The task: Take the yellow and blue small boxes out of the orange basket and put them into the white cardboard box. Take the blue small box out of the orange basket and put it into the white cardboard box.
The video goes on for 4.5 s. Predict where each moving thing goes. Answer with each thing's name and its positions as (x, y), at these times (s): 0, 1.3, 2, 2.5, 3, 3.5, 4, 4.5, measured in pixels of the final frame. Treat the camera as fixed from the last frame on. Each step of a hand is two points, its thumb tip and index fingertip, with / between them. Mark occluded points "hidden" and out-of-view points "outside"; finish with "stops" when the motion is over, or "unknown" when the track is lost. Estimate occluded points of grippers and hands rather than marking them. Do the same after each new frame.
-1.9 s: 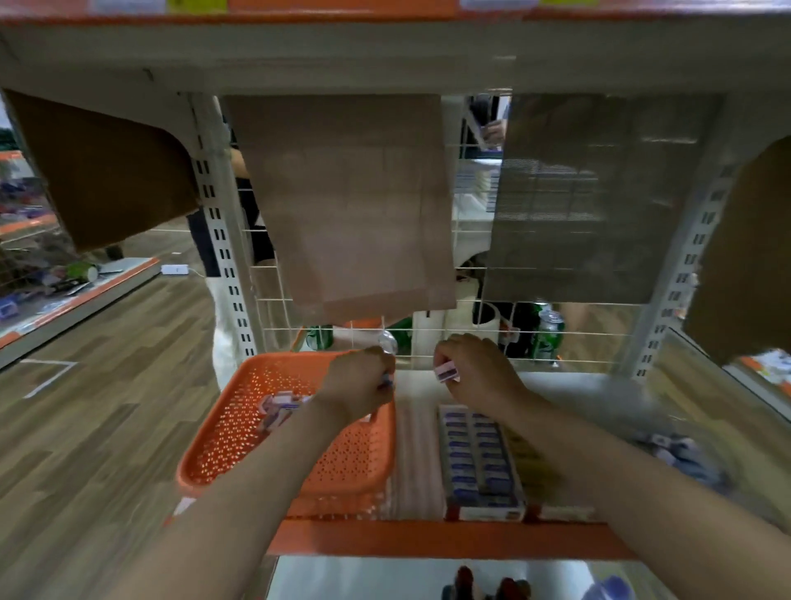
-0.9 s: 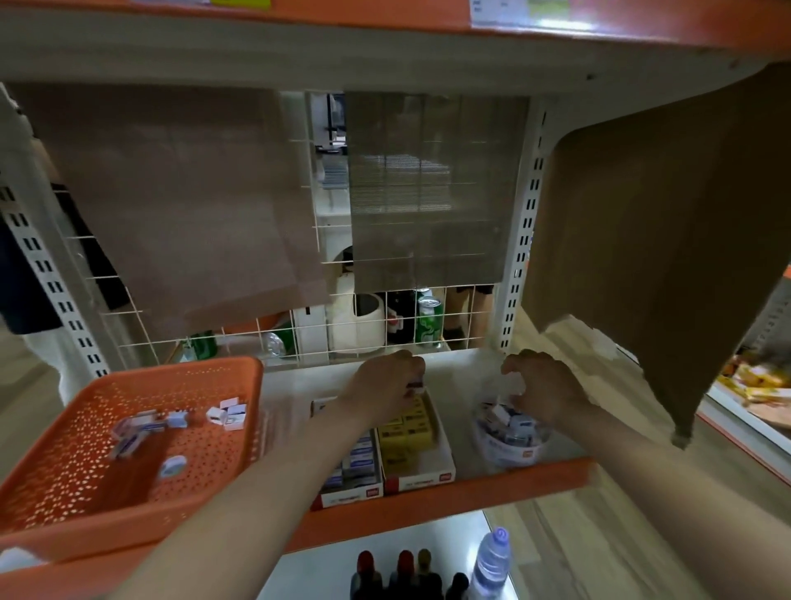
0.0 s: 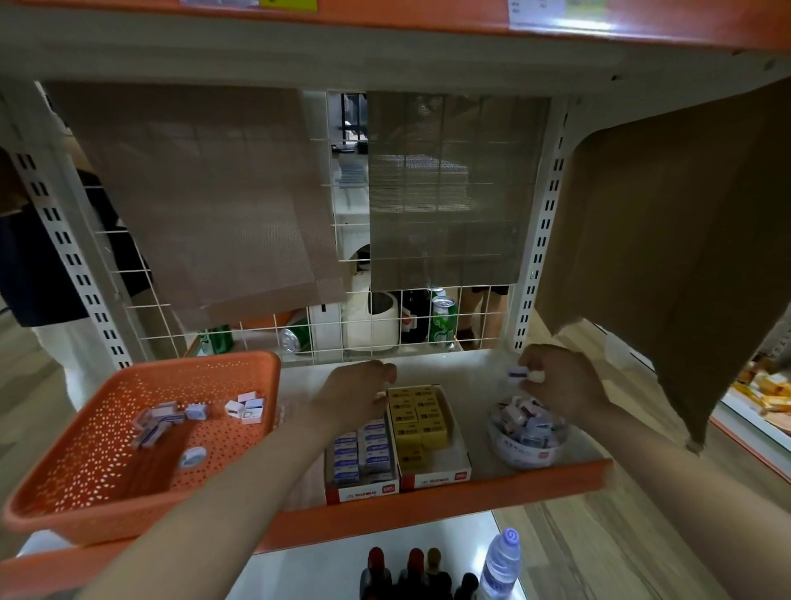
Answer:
small white and blue box: (195, 412) (195, 412) (195, 412) (203, 418) (199, 431) (200, 402) (285, 387) (373, 388)
small white box with dark label: hidden hidden hidden hidden (225, 406) (235, 388) (353, 371) (490, 370)
left hand: (392, 388)/(400, 370) (166, 409)/(169, 406) (175, 418)/(185, 406) (202, 411)/(206, 404) (202, 425)/(200, 411) (196, 412)/(199, 404) (280, 392)/(289, 385) (377, 388)/(387, 373)
right hand: (520, 379)/(520, 368) (240, 403)/(232, 399) (246, 404)/(232, 400) (243, 411)/(232, 406) (238, 422)/(234, 406) (240, 391)/(230, 380) (353, 376)/(348, 365) (496, 376)/(484, 361)

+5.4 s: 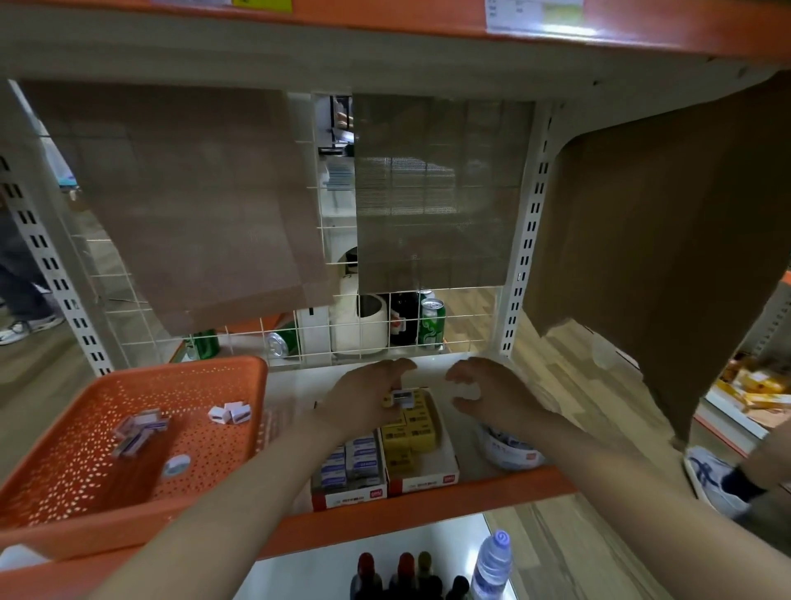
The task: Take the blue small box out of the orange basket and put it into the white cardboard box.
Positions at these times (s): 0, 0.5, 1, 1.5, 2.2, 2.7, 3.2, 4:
small white and blue box: (403, 398) (448, 382) (522, 381) hidden hidden hidden hidden hidden
small blue box: hidden hidden hidden hidden hidden hidden (176, 427) (295, 380)
left hand: (404, 400)/(419, 354) (391, 401)/(400, 364) (368, 408)/(378, 387) (293, 391)/(304, 373) (138, 425)/(156, 415) (141, 421)/(154, 413) (146, 425)/(155, 423) (230, 402)/(243, 386)
right hand: (452, 396)/(445, 375) (446, 385)/(448, 373) (516, 372)/(516, 361) (369, 368)/(362, 369) (211, 396)/(206, 394) (173, 411)/(169, 404) (188, 419)/(186, 411) (294, 390)/(295, 378)

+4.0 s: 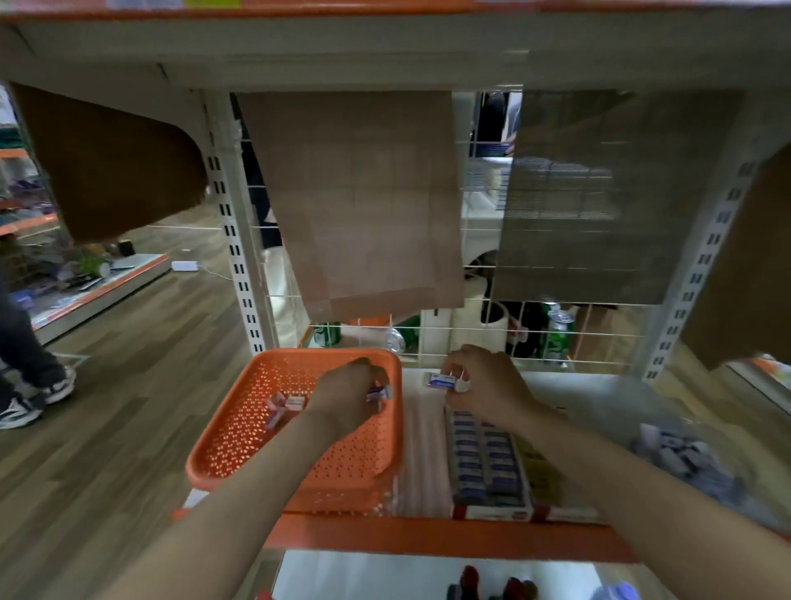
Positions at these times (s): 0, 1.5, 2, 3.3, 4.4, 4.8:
small blue box: (442, 381) (510, 485) (496, 427) (500, 483) hidden hidden
small blue box: (378, 393) (440, 416) (459, 425) (470, 491) (471, 490) hidden
left hand: (381, 393)/(390, 380) (438, 412)/(448, 402) (460, 425)/(477, 382) (472, 512)/(472, 444) (467, 446)/(461, 409) unknown
right hand: (442, 391)/(442, 379) (502, 489)/(495, 485) (472, 440)/(472, 415) (497, 488)/(485, 479) (469, 445)/(463, 440) (370, 399)/(360, 397)

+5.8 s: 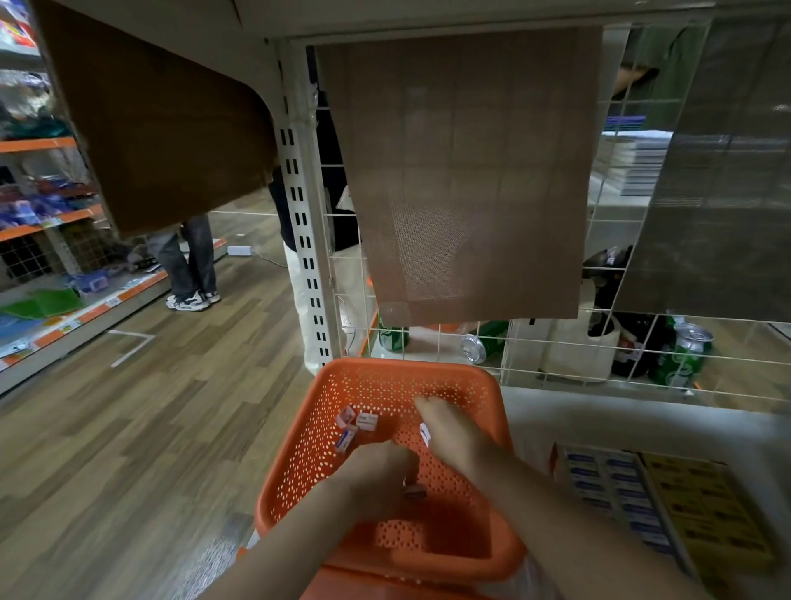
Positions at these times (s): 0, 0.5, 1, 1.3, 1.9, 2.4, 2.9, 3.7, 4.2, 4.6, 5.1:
small white box with dark label: (425, 434) (425, 460) (438, 442) (514, 423) (777, 503) outside hidden hidden hidden hidden hidden
small blue box: (414, 491) (395, 494) (397, 459) (450, 444) (669, 502) (738, 528) (734, 529) (612, 456) (592, 453) hidden hidden
left hand: (427, 493)/(406, 470) (393, 486)/(385, 469) (394, 456)/(400, 447) (448, 445)/(453, 427) (661, 486)/(659, 455) (732, 523)/(729, 487) (735, 529)/(742, 464) (592, 504)/(571, 490) (580, 493)/(569, 485) (573, 451)/(567, 445) (401, 412)/(400, 413)
right hand: (432, 423)/(412, 404) (429, 459)/(426, 448) (440, 438)/(423, 429) (513, 427)/(506, 421) outside outside outside/(782, 507) (600, 450)/(592, 440) (604, 442)/(592, 442) (581, 420)/(571, 411) (468, 397)/(456, 390)

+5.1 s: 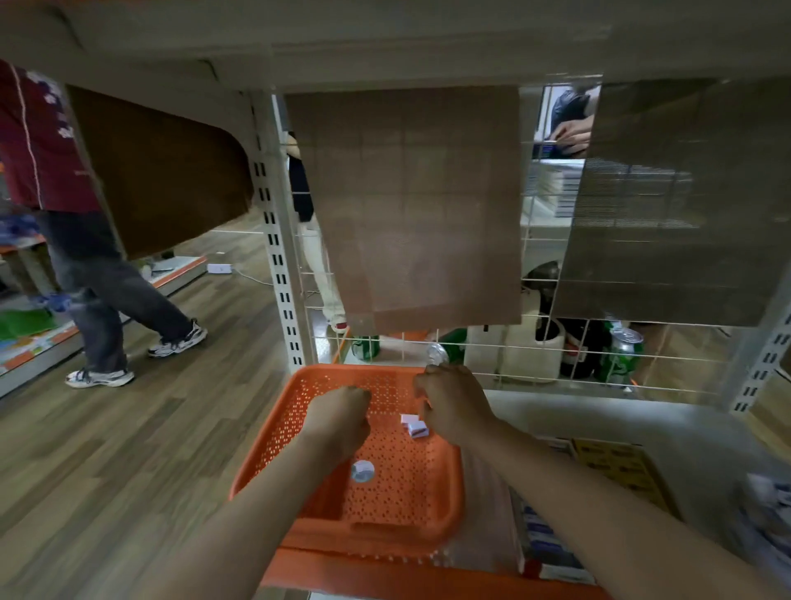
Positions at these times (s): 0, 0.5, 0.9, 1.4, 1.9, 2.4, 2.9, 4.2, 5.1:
small white box with dark label: (418, 429) (408, 423) (400, 418) (429, 406) (586, 447) outside hidden hidden hidden
small blue box: hidden hidden hidden (384, 422) (525, 440) (638, 469) (647, 474) (574, 444) (561, 442)
left hand: (364, 408)/(363, 410) (325, 414)/(325, 418) (325, 424)/(333, 426) (370, 422)/(375, 412) (514, 438)/(508, 414) (621, 464)/(616, 439) (635, 468)/(627, 439) (543, 443)/(529, 432) (524, 442)/(523, 437)
right hand: (423, 393)/(414, 388) (410, 404)/(409, 415) (417, 405)/(410, 395) (426, 416)/(415, 397) (578, 447)/(555, 430) outside/(776, 473) outside (564, 456)/(560, 432) (551, 437)/(546, 429)

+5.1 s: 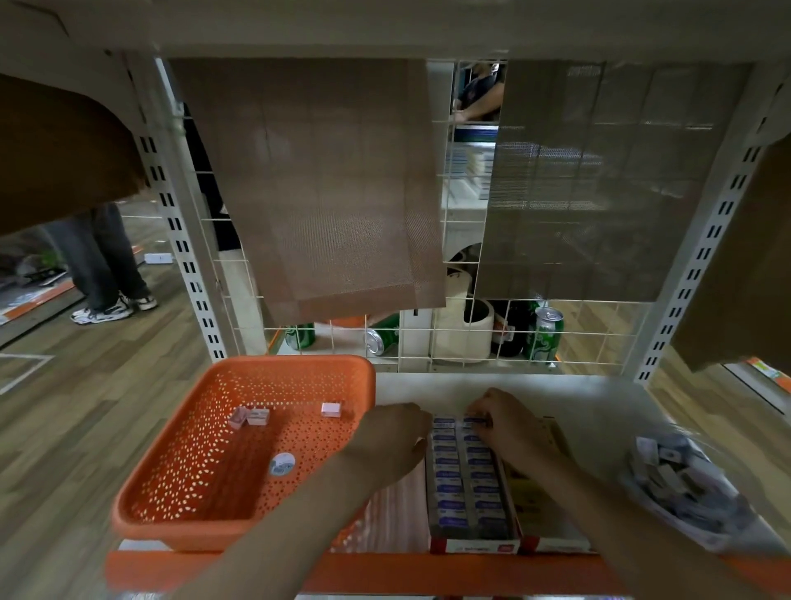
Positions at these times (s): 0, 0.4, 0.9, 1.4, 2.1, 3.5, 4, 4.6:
small pink and white box: (330, 408) (330, 408) (330, 408) (322, 420) (340, 392) (553, 414) (703, 438) (704, 440)
small pink and white box: (258, 416) (258, 416) (260, 417) (261, 419) (288, 409) (524, 421) (582, 437) (602, 443)
left hand: (433, 424)/(435, 419) (372, 394)/(374, 390) (254, 408)/(260, 404) (263, 407)/(265, 409) (289, 413)/(288, 408) (527, 432)/(520, 417) (587, 439)/(581, 413) (604, 443)/(595, 425)
right hand: (467, 417)/(464, 409) (421, 372)/(410, 368) (331, 391)/(331, 406) (325, 414)/(325, 413) (341, 399)/(332, 385) (549, 430)/(546, 406) (712, 453)/(704, 445) (669, 444)/(673, 431)

